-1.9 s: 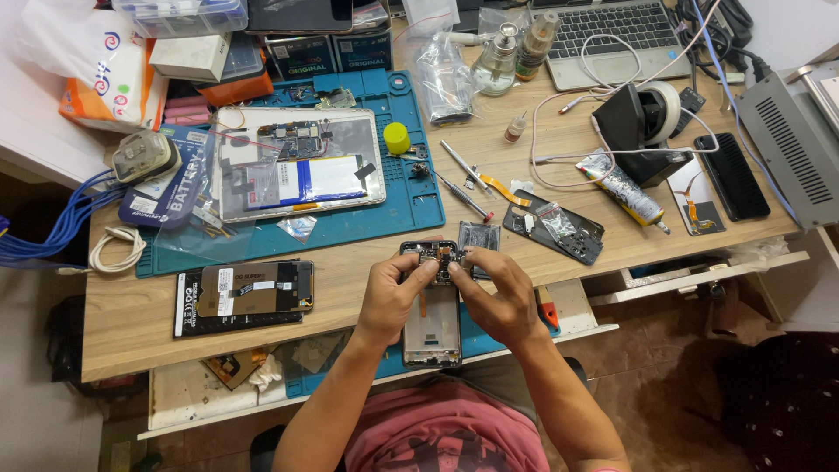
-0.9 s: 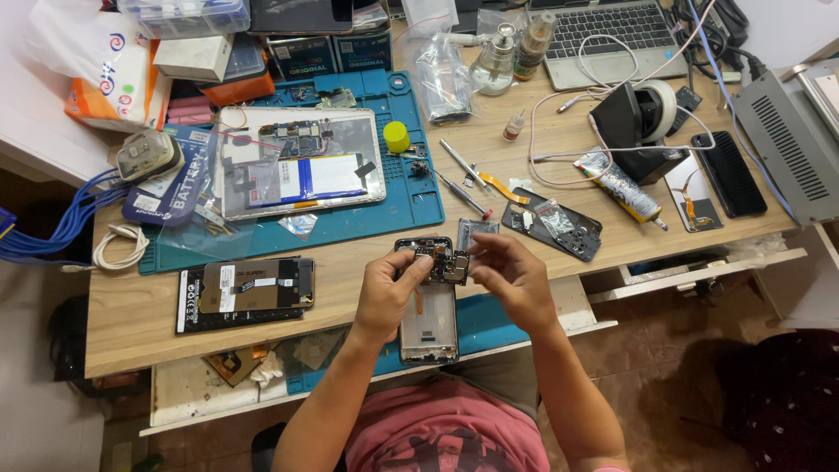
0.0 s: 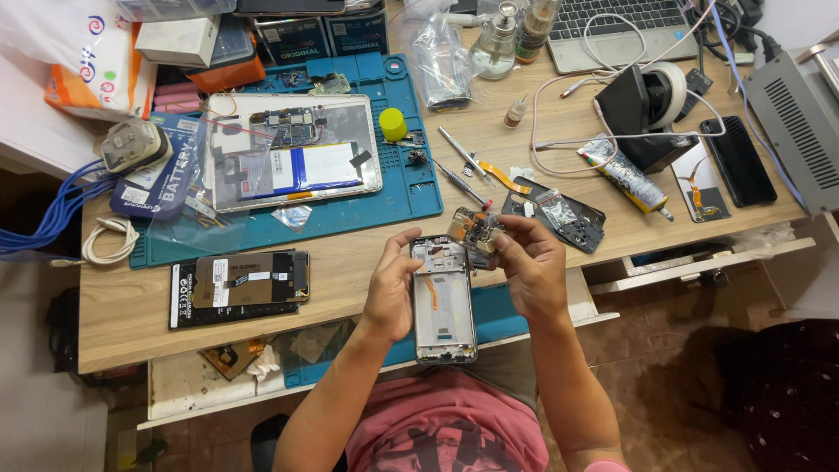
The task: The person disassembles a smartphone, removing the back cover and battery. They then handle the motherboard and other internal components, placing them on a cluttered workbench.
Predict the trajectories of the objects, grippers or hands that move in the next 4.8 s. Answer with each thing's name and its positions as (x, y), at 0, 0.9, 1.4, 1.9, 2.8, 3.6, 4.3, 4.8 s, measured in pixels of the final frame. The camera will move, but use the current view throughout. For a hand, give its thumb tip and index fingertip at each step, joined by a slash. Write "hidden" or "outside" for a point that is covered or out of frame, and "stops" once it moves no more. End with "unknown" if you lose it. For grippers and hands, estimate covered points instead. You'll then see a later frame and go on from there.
small black and copper phone motherboard: (475, 231) (463, 240) (457, 250) (457, 250) (454, 254) (456, 258) (463, 252) (472, 263)
left hand: (418, 264)/(418, 232) (446, 273)/(439, 233) (448, 271)/(441, 230) (446, 273)/(440, 230) (444, 279)/(441, 230) (442, 283)/(446, 231) (444, 288)/(444, 228) (446, 261)/(446, 240)
right hand: (499, 238)/(500, 218) (485, 242)/(489, 223) (475, 249)/(478, 230) (473, 251)/(476, 232) (475, 252)/(477, 235) (481, 254)/(482, 240) (496, 252)/(498, 241) (502, 261)/(503, 251)

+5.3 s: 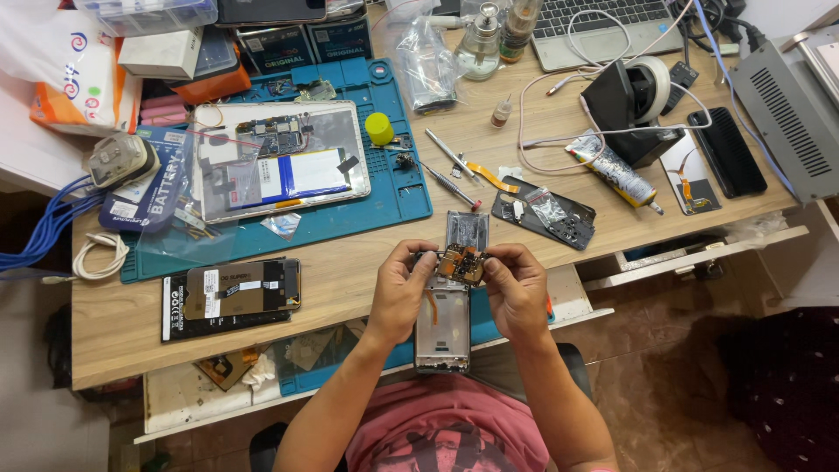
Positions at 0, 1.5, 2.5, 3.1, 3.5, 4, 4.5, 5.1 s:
small black and copper phone motherboard: (461, 265) (477, 241) (451, 257) (453, 261) (455, 262) (456, 264) stops
left hand: (434, 254)/(439, 247) (428, 260)/(466, 256) (424, 253)/(462, 249) (429, 263)/(457, 248) (431, 263)/(458, 249) (435, 254)/(461, 254) (434, 264)/(457, 248) (436, 263)/(454, 244)
right hand: (490, 263)/(490, 253) (505, 245)/(505, 237) (479, 248)/(477, 237) (478, 253)/(478, 242) (482, 256)/(481, 245) (480, 259)/(480, 248) (480, 261)/(478, 251) (476, 262)/(479, 256)

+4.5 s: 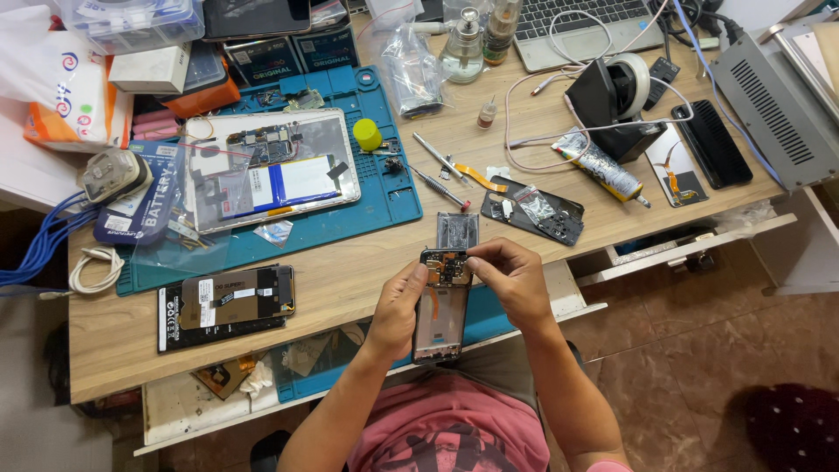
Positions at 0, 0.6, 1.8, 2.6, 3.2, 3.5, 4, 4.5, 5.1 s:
open smartphone chassis with orange ribbon cable: (442, 305) (442, 308) (414, 287) (423, 296) stops
small black and copper phone motherboard: (446, 267) (445, 270) (410, 242) (421, 255) (427, 257) (428, 254) (427, 254) (429, 258) (432, 258)
left hand: (423, 265)/(446, 248) (425, 264)/(442, 245) (393, 247)/(399, 227) (413, 256)/(416, 232) (422, 258)/(426, 240) (413, 258)/(419, 247) (415, 260)/(421, 253) (419, 264)/(421, 252) (419, 261)/(425, 246)
right hand: (469, 261)/(467, 251) (465, 262)/(468, 255) (447, 246)/(440, 234) (442, 253)/(439, 230) (446, 252)/(442, 236) (443, 256)/(441, 233) stops

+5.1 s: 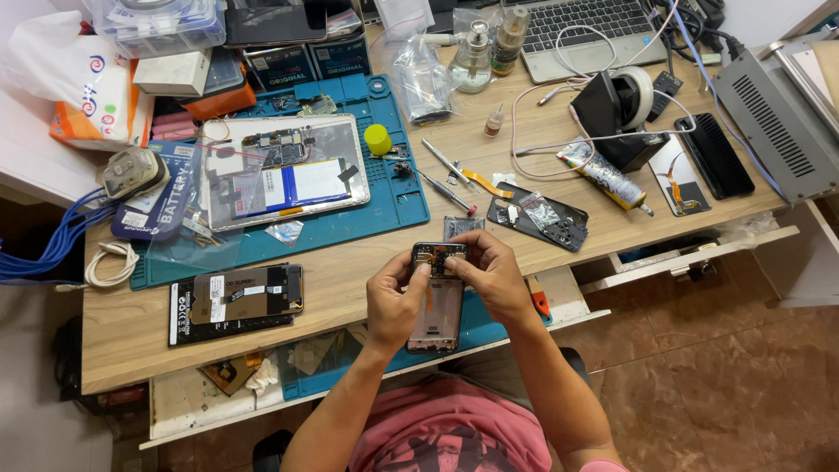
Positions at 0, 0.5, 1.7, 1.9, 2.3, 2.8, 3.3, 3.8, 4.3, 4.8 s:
small black and copper phone motherboard: (439, 260) (440, 262) (440, 265) (439, 266) (441, 269) (441, 271) (444, 275) (448, 273) (451, 279) (444, 272)
left hand: (426, 261)/(432, 247) (426, 265)/(432, 250) (428, 267)/(432, 252) (429, 268)/(432, 254) (430, 270)/(436, 258) (431, 269)/(436, 258) (432, 276)/(437, 263) (432, 274)/(439, 264) (431, 277)/(437, 277) (421, 268)/(431, 269)
right hand: (445, 258)/(448, 240) (446, 261)/(450, 244) (448, 263)/(448, 230) (450, 262)/(448, 230) (449, 259)/(444, 244) (447, 243)/(444, 240) (447, 255)/(447, 251) (456, 250)/(454, 246) (460, 264)/(456, 258) (461, 252)/(450, 247)

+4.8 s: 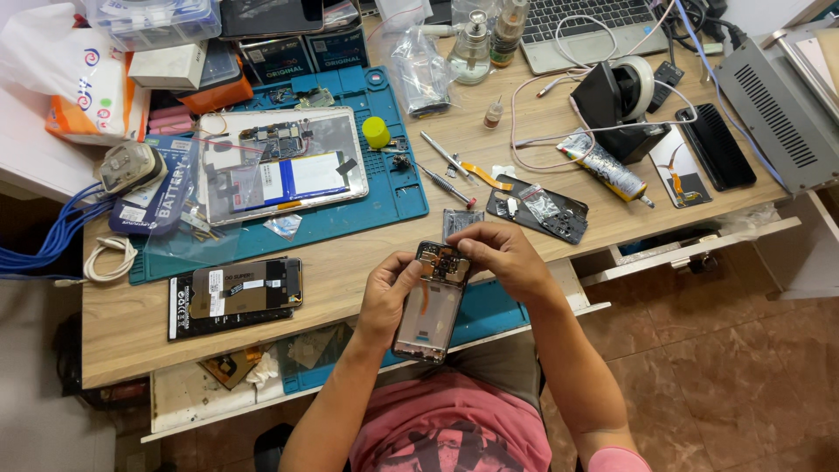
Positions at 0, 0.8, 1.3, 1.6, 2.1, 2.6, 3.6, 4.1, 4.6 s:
open smartphone chassis with orange ribbon cable: (431, 303) (433, 299) (436, 297) (433, 298) (436, 295) (440, 294) (435, 282) (439, 286) (444, 291)
small black and copper phone motherboard: (443, 264) (438, 257) (438, 254) (437, 256) (437, 252) (441, 253) (431, 244) (437, 247) (445, 256)
left hand: (420, 260)/(430, 261) (412, 255)/(422, 256) (414, 251)/(419, 254) (415, 251)/(422, 254) (415, 244)/(424, 253) (415, 252)/(420, 260) (410, 247)/(413, 256) (420, 251)/(424, 262) (424, 259)/(429, 264)
right hand: (460, 244)/(449, 239) (462, 257)/(457, 237) (463, 250)/(459, 233) (466, 250)/(461, 238) (467, 248)/(457, 242) (471, 245)/(460, 239) (464, 253)/(459, 232) (466, 242)/(467, 238) (459, 241)/(463, 239)

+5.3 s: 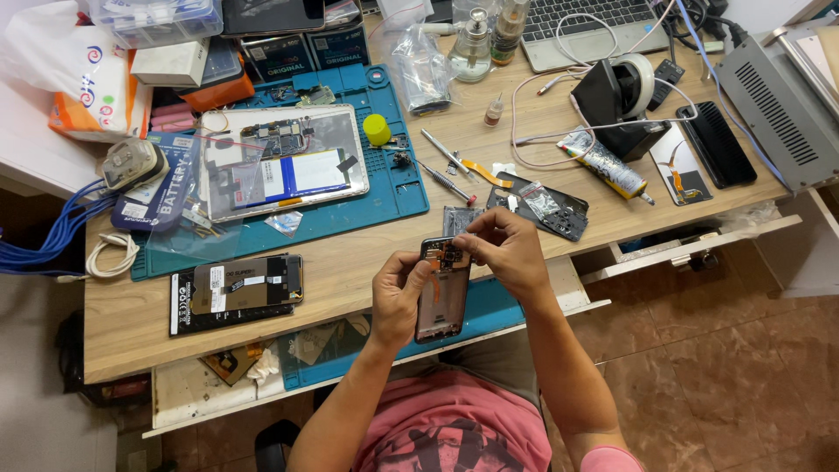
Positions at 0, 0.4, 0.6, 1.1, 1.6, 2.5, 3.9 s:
left hand: (423, 259)/(429, 261) (429, 263)/(435, 261) (429, 268)/(436, 267) (428, 270)/(434, 272) (427, 277)/(429, 275) (426, 259)/(433, 254) (417, 253)/(427, 255)

